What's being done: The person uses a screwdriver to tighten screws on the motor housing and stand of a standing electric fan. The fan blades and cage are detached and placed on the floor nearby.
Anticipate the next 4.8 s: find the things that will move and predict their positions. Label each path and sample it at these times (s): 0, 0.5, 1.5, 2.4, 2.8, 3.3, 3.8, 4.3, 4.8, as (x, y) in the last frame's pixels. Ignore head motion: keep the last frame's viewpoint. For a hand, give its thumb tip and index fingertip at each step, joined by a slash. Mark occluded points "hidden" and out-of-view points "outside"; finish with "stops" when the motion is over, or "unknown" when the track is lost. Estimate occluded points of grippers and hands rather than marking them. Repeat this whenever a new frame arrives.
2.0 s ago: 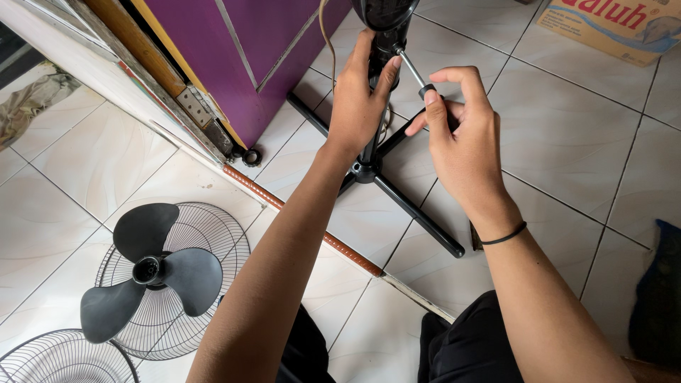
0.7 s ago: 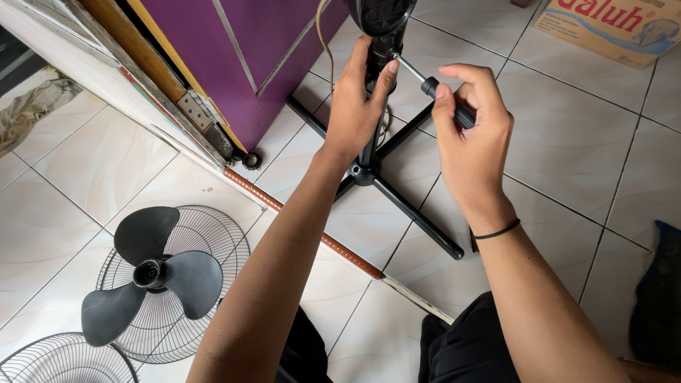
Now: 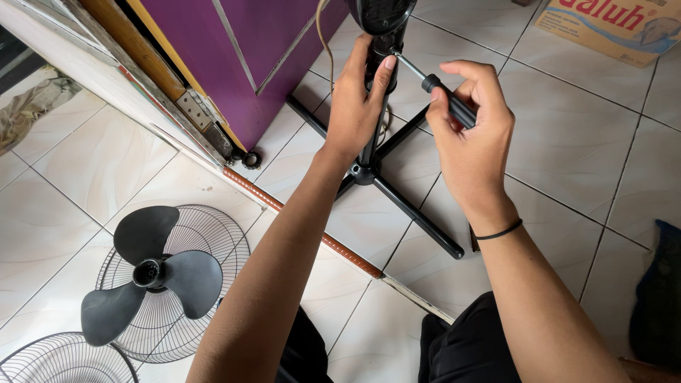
right hand: (435, 92)/(443, 74) (435, 87)/(432, 78) (444, 83)/(431, 82) (444, 84)/(434, 81) (442, 91)/(435, 83) (432, 96)/(440, 77) (430, 90)/(436, 81) stops

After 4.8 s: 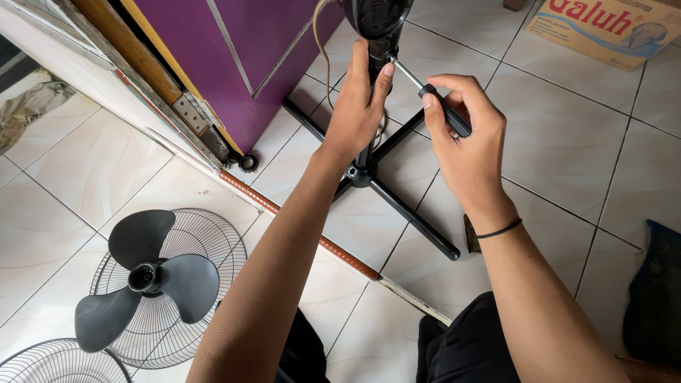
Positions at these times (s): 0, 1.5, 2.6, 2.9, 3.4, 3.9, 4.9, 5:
left hand: (392, 64)/(381, 36) (395, 75)/(379, 42) stops
right hand: (425, 99)/(429, 85) (429, 101)/(426, 92) (434, 94)/(439, 94) (419, 97)/(430, 84) (428, 91)/(428, 87) (419, 93)/(427, 79) (432, 91)/(436, 99) (427, 88)/(432, 90)

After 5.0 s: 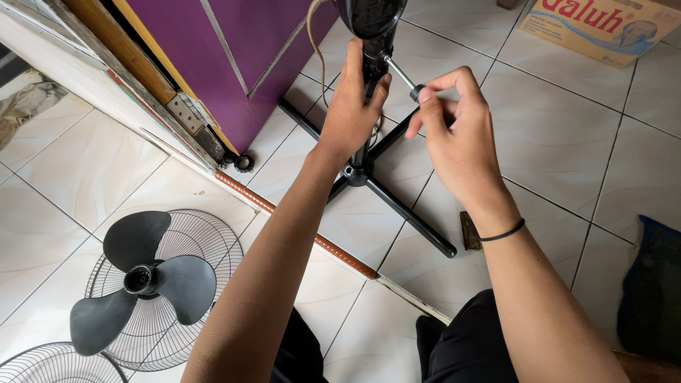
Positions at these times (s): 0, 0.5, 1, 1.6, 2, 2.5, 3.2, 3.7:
black-handled screwdriver: (419, 95) (420, 93) (421, 90) (424, 87) (420, 92) (420, 92) (420, 98) (409, 163)
right hand: (421, 88)/(426, 91) (424, 111)/(431, 82) (422, 104)/(425, 92) (428, 83)/(423, 76) (426, 93)/(418, 82) (417, 95)/(417, 79) (418, 107)/(417, 90) (402, 166)/(413, 160)

